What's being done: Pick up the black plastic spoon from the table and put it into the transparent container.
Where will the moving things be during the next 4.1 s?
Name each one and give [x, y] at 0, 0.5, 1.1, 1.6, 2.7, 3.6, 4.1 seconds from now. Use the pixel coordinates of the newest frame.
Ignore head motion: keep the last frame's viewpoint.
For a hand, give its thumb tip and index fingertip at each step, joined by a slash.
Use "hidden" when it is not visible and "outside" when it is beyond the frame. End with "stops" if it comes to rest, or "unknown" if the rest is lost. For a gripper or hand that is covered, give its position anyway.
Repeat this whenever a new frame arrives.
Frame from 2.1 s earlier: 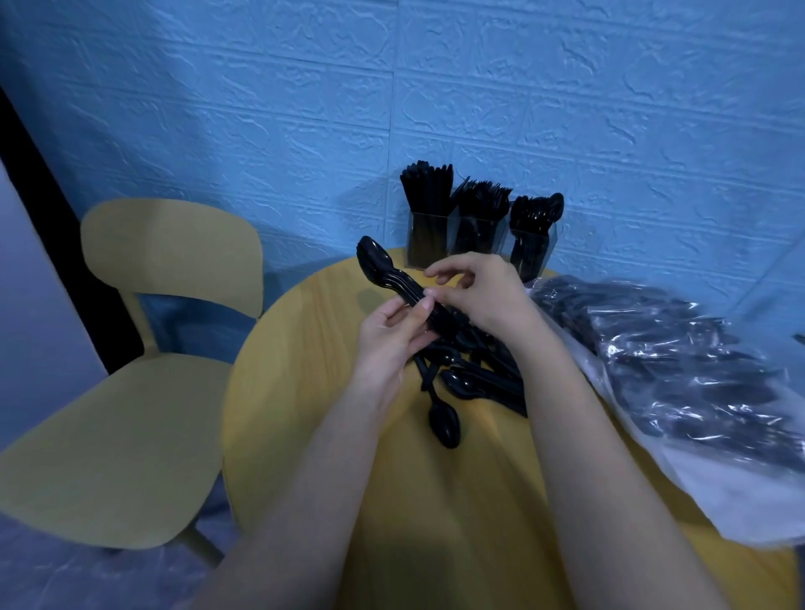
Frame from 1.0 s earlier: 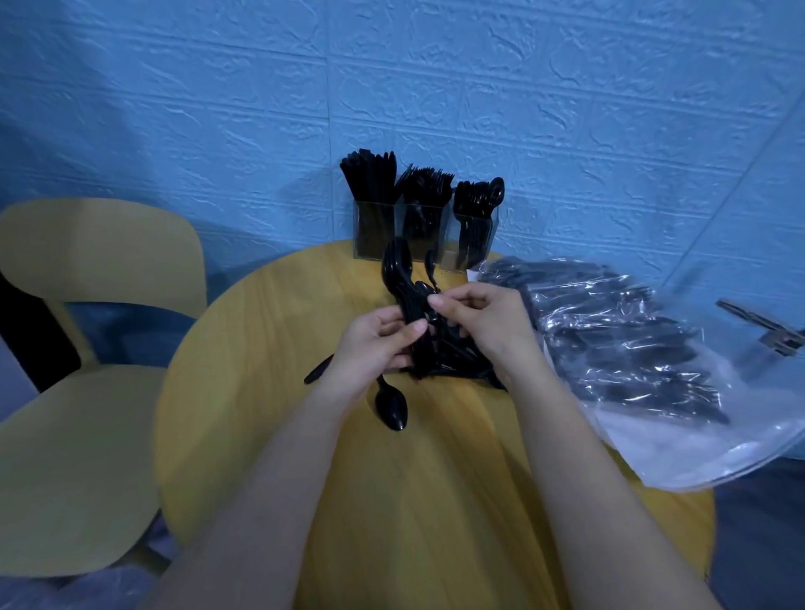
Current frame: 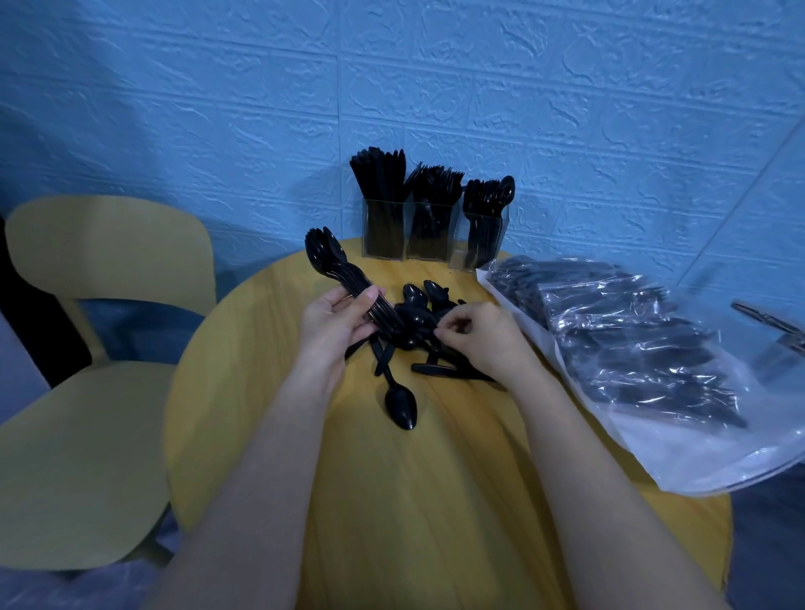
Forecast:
bunch of black plastic spoons: [358, 287] [411, 299] [415, 298] [362, 281] [448, 275] [517, 173] [494, 215]
black plastic spoon: [434, 337] [435, 276] [424, 291] hidden hidden hidden hidden
left hand: [374, 292]/[374, 283] [427, 317]/[431, 305] [431, 315]/[435, 304] [377, 289]/[377, 278] [461, 297]/[467, 285] [461, 225]/[480, 203] [466, 215]/[475, 216]
right hand: [436, 328]/[435, 331] [434, 284]/[430, 287] [427, 288]/[414, 285] [424, 350]/[424, 342] [447, 267]/[442, 271] [509, 159]/[516, 160] [478, 208]/[492, 209]

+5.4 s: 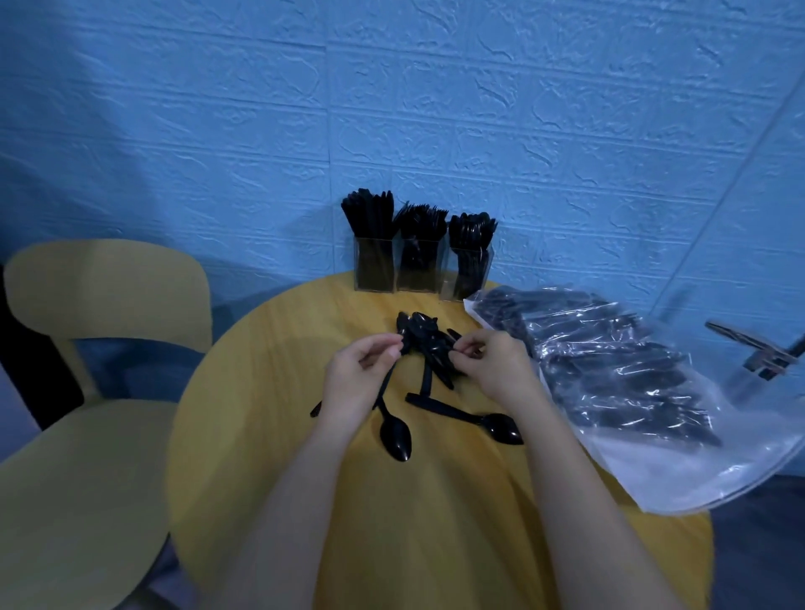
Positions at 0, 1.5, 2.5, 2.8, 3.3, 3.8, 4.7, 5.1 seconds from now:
stack of black plastic spoons: hidden [408, 354] [381, 339] [384, 343] [375, 334] [383, 340] [378, 343] [371, 336]
black plastic spoon: [468, 418] [468, 418] [468, 418] [468, 418] [468, 418] [447, 417] [387, 325] [391, 343]
black plastic spoon: hidden [478, 316] [400, 343] hidden hidden hidden hidden hidden
black plastic spoon: hidden hidden hidden [430, 341] [399, 349] hidden hidden hidden
left hand: [395, 346]/[404, 335] [409, 347]/[417, 341] [381, 336]/[387, 332] [383, 338]/[394, 334] [385, 333]/[390, 327] [390, 341]/[396, 332] [388, 341]/[390, 333] [387, 341]/[390, 334]
right hand: [451, 351]/[453, 348] [484, 307]/[484, 305] [402, 366]/[395, 339] [426, 336]/[423, 324] [401, 362]/[394, 348] [436, 429]/[433, 414] [416, 338]/[413, 335] [396, 351]/[390, 342]

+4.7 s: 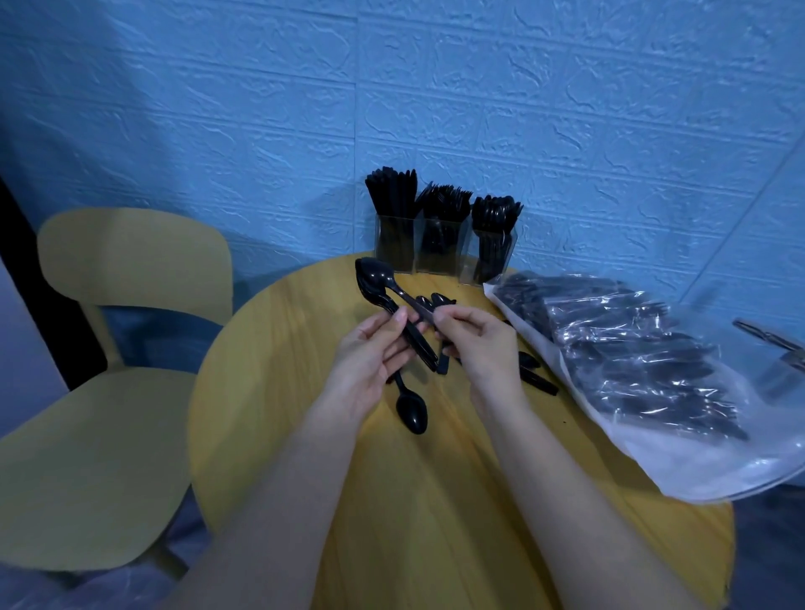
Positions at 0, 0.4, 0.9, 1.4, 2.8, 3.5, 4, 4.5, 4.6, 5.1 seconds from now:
stack of black plastic spoons: [399, 317] [392, 309] [351, 300] [352, 304] [398, 324] [383, 318] [407, 325] [392, 320] [392, 320] [384, 313]
black plastic spoon: [404, 392] [404, 392] [403, 391] [422, 376] [429, 382] stops
black plastic spoon: [407, 299] [411, 318] hidden hidden hidden hidden hidden hidden hidden hidden
black plastic spoon: hidden hidden [379, 345] [379, 345] [408, 307] hidden hidden hidden hidden hidden
black plastic spoon: hidden hidden hidden hidden hidden [432, 335] [410, 310] hidden hidden hidden
black plastic spoon: hidden hidden hidden hidden hidden hidden hidden [443, 323] [446, 326] [391, 305]
left hand: [409, 314]/[410, 308] [407, 315]/[410, 310] [362, 300]/[363, 296] [362, 302]/[359, 299] [401, 319]/[414, 319] [392, 321]/[395, 313] [415, 326]/[421, 322] [400, 321]/[399, 315] [400, 321]/[400, 315] [393, 313]/[393, 309]
right hand: [437, 313]/[434, 310] [417, 324]/[411, 316] [391, 374]/[415, 376] [424, 377]/[427, 368] [403, 272]/[402, 266] [433, 296]/[432, 287] [401, 273]/[399, 267] [445, 329]/[447, 323] [445, 318]/[445, 317] [388, 301]/[390, 307]

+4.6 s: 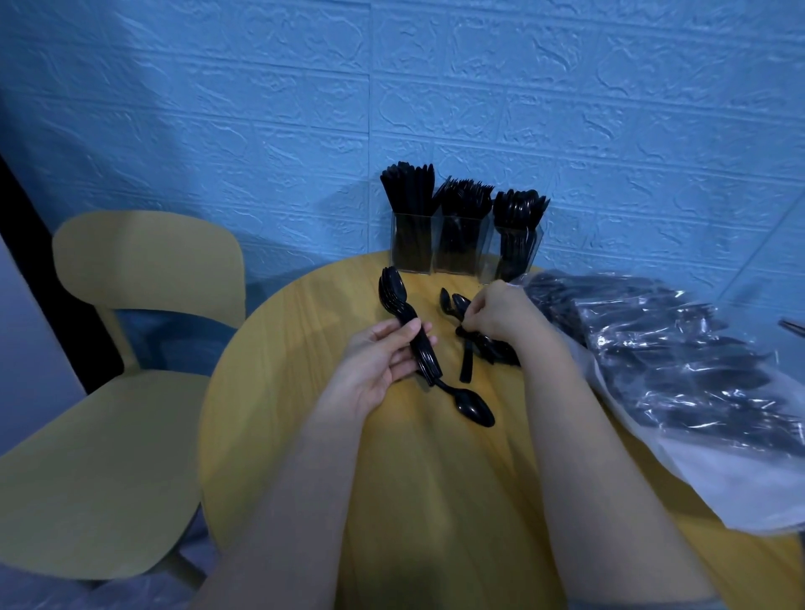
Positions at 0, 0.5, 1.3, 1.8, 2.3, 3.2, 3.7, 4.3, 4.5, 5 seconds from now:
stack of black plastic spoons: [411, 325] [402, 317] [406, 319] [427, 335] [436, 332] [440, 334] [435, 332] [444, 337] [437, 336] [430, 333]
black plastic spoon: [453, 391] [453, 391] [457, 397] [473, 335] [455, 330] hidden hidden hidden hidden hidden
black plastic spoon: [468, 330] [410, 309] hidden hidden hidden hidden hidden hidden hidden hidden
black plastic spoon: hidden hidden hidden [552, 379] [552, 379] [552, 379] [533, 360] [472, 316] [456, 318] hidden
black plastic spoon: hidden hidden hidden hidden hidden [551, 352] [551, 352] [551, 352] [551, 352] [532, 353]
left hand: [420, 326]/[420, 320] [412, 317]/[411, 312] [421, 328]/[419, 321] [437, 343]/[435, 331] [447, 335]/[449, 328] [444, 332]/[453, 333] [445, 331]/[451, 325] [455, 340]/[459, 331] [445, 338]/[452, 327] [442, 335]/[441, 325]
right hand: [467, 322]/[466, 320] [407, 305]/[409, 312] [462, 404]/[474, 383] [471, 288]/[481, 282] [425, 283]/[433, 276] [435, 286]/[435, 283] [533, 362]/[529, 351] [452, 312]/[461, 320] [431, 312]/[450, 317] [510, 318]/[513, 314]

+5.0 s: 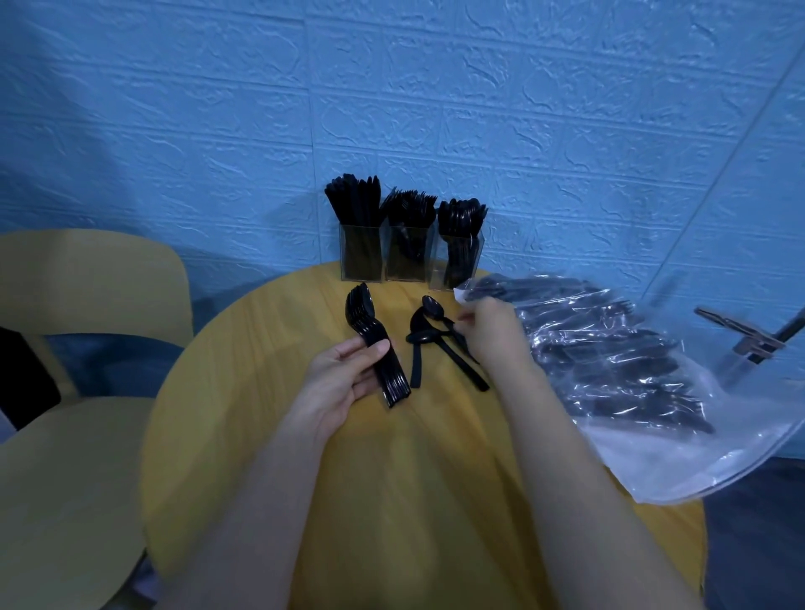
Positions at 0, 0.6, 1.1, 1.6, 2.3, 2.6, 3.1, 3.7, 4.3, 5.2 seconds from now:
stack of black plastic spoons: [377, 343] [373, 341] [376, 343] [368, 337] [360, 333] [406, 308] [473, 243] [480, 218] [474, 218] hidden
black plastic spoon: [471, 358] [459, 358] [474, 322] [416, 296] [376, 331] hidden hidden hidden hidden hidden
black plastic spoon: [453, 330] [432, 334] stops
left hand: [388, 346]/[388, 335] [383, 343]/[382, 334] [387, 346]/[388, 336] [380, 338]/[383, 328] [371, 332]/[376, 325] [415, 309]/[413, 297] [470, 252]/[479, 253] [454, 216]/[464, 206] [442, 239]/[458, 228] [384, 325]/[395, 318]
right hand: [455, 323]/[458, 319] [439, 347]/[450, 348] [468, 301]/[465, 309] [424, 296]/[418, 285] [377, 334]/[363, 317] [407, 294]/[412, 286] [465, 233]/[471, 233] [479, 200]/[486, 203] [472, 203]/[477, 206] [440, 346]/[439, 336]

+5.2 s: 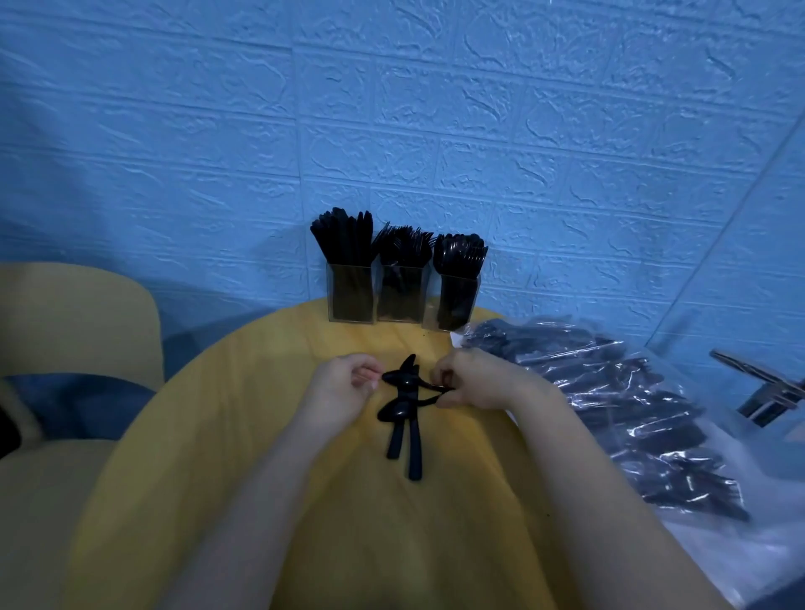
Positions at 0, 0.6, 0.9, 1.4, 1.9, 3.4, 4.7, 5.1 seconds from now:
black plastic spoon: [421, 384] [432, 394] [428, 380] [443, 368] [452, 301] [476, 260] [485, 260] [482, 266]
black plastic spoon: [420, 404] [435, 399] [431, 384] [440, 372] [449, 307] [473, 262] [478, 263] [470, 265]
left hand: [372, 379]/[385, 370] [382, 383]/[382, 366] [411, 344]/[403, 331] [428, 323]/[410, 312] [469, 266]/[462, 250] [439, 287]/[449, 267] [436, 292]/[452, 271] [432, 392]/[404, 369]
right hand: [435, 402]/[434, 388] [439, 403]/[449, 398] [427, 389]/[436, 386] [434, 362]/[435, 361] [469, 269]/[463, 270] [480, 256]/[481, 266] [487, 265]/[494, 252] [420, 346]/[438, 357]

